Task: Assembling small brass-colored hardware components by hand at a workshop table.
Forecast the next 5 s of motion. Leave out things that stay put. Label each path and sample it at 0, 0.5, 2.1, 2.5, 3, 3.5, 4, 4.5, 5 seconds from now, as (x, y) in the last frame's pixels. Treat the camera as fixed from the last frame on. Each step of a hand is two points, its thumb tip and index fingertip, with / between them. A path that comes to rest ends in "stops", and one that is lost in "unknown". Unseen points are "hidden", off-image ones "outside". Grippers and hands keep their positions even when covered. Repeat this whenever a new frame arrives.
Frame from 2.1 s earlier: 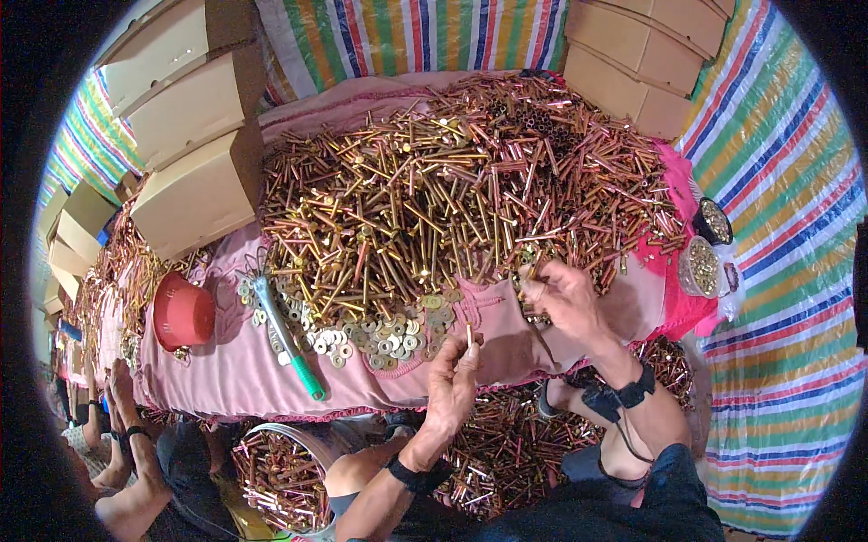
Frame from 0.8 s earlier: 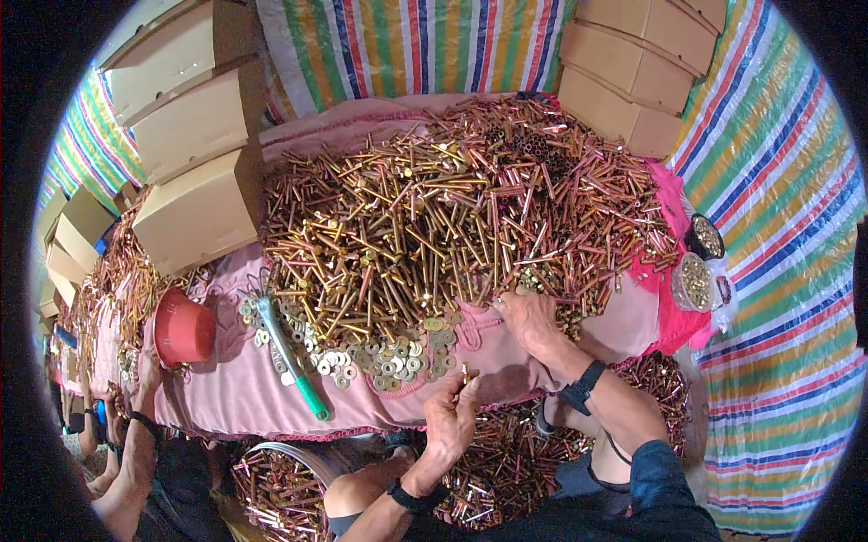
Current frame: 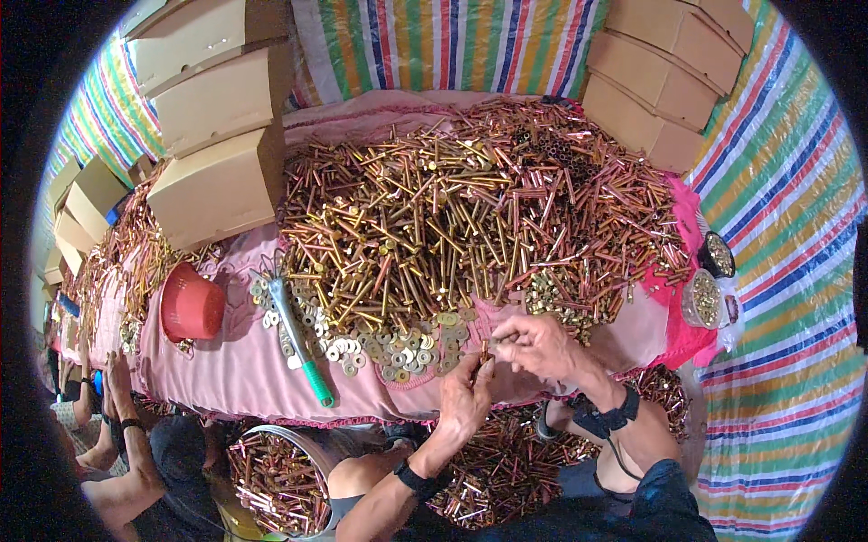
brass bolt assembly: (484, 352) (490, 351) (502, 357) (515, 364) (523, 369) (514, 369) (515, 369) (513, 359) (506, 365)
small brass nut: (495, 340) (499, 349) (516, 340) (523, 345) (529, 351) (529, 356) (531, 359) (526, 351) (529, 367)
left hand: (490, 363)/(489, 360) (489, 348)/(499, 355) (502, 367)/(501, 356) (516, 384)/(517, 398) (520, 387)/(536, 401) (515, 382)/(514, 372) (505, 386)/(509, 372) (498, 382)/(503, 366) (502, 377)/(502, 366)
right hand: (499, 348)/(494, 339) (503, 353)/(495, 343) (523, 347)/(511, 332) (528, 350)/(516, 339) (536, 352)/(530, 347) (525, 359)/(527, 347) (518, 369)/(524, 350) (517, 358)/(526, 350) (511, 361)/(523, 349)

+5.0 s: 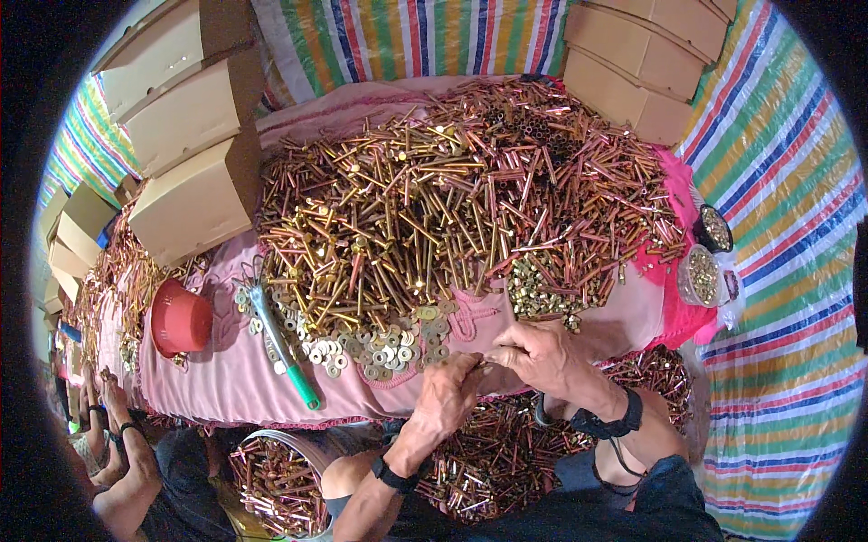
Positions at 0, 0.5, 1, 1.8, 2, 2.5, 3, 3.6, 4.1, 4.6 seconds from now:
brass bolt assembly: (484, 360) (503, 380) hidden hidden hidden hidden hidden hidden hidden hidden
brass bolt: hidden hidden hidden (451, 340) (453, 341) (468, 342) (471, 344) (460, 350) stops
left hand: (482, 373)/(482, 361) (497, 395)/(498, 378) (470, 363)/(468, 325) (461, 344)/(460, 340) (463, 347)/(462, 342) (474, 350)/(473, 342) (477, 350)/(475, 337) (472, 357)/(462, 352) (467, 362)/(461, 363) (471, 363)/(463, 360)
right hand: (487, 358)/(500, 344) (489, 308)/(493, 304) (488, 290)/(485, 277) (497, 300)/(508, 298) (497, 311)/(500, 303) (503, 271)/(507, 266) (478, 324)/(473, 293) (502, 335)/(493, 323) (500, 327)/(492, 322) (483, 336)/(476, 327)

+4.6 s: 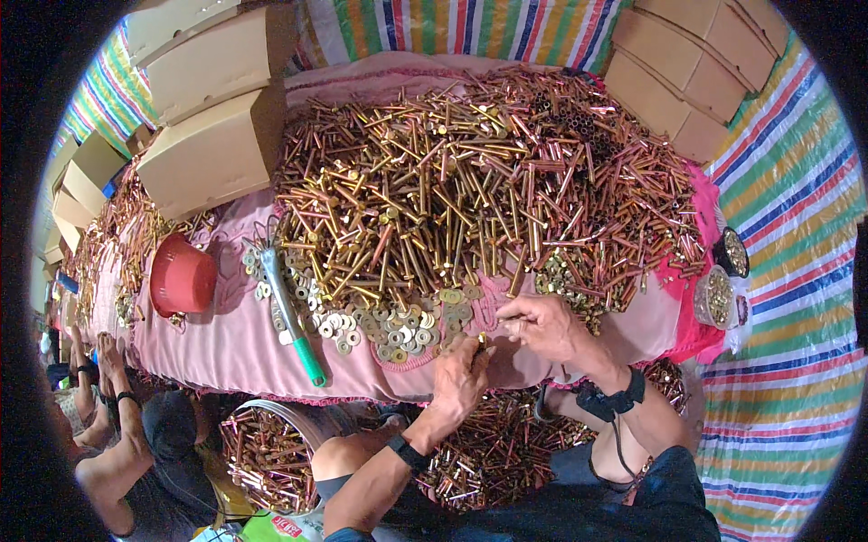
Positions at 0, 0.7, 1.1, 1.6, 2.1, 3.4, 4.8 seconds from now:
brass bolt: (481, 341) (469, 333) (486, 348) (450, 327) (447, 330) (479, 331) (494, 322)
left hand: (489, 353)/(480, 349) (480, 344)/(480, 337) (490, 354)/(493, 339) (463, 340)/(459, 336) (458, 344)/(455, 339) (472, 350)/(475, 326) (496, 333)/(491, 315)
right hand: (506, 327)/(499, 316) (504, 314)/(497, 294) (497, 332)/(494, 320) (524, 291)/(524, 279) (474, 324)/(459, 308) (509, 313)/(509, 316) (515, 311)/(510, 307)

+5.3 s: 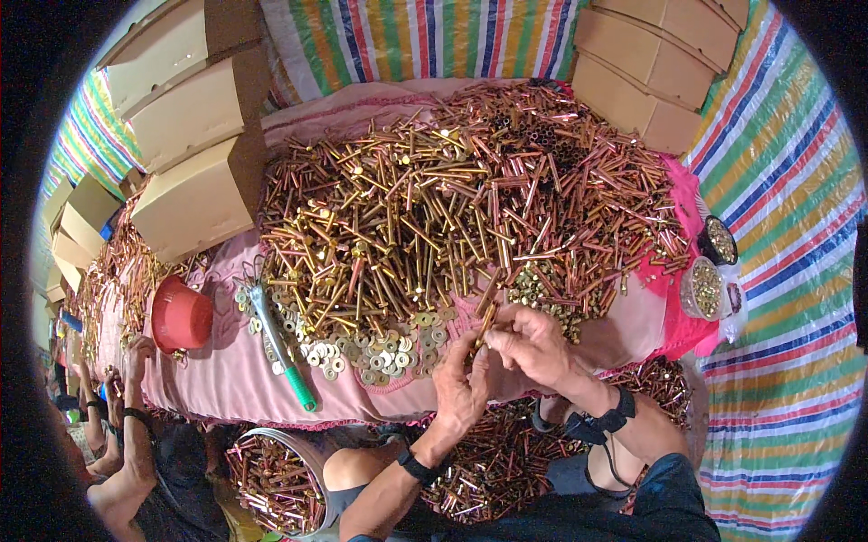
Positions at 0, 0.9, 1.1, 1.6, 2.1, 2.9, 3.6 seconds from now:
brass bolt: (477, 344) (456, 330) (455, 330) (476, 338) (496, 343) (497, 352) (497, 355)
copper-colored metal sleeve: (487, 322) (454, 318) (453, 319) (479, 326) (504, 333) (507, 344) (505, 350)
small brass nut: hidden (497, 357) (500, 355) (513, 318) (517, 318) (520, 335) (520, 341)
left hand: (485, 349)/(477, 332) (461, 336)/(468, 335) (456, 337)/(459, 332) (476, 352)/(475, 346) (490, 359)/(487, 349) (490, 366)/(491, 357) (487, 370)/(488, 358)
right hand: (491, 336)/(484, 325) (526, 335)/(524, 327) (504, 364)/(510, 353) (517, 319)/(506, 314) (523, 321)/(508, 313) (520, 335)/(516, 330) (513, 345)/(519, 335)

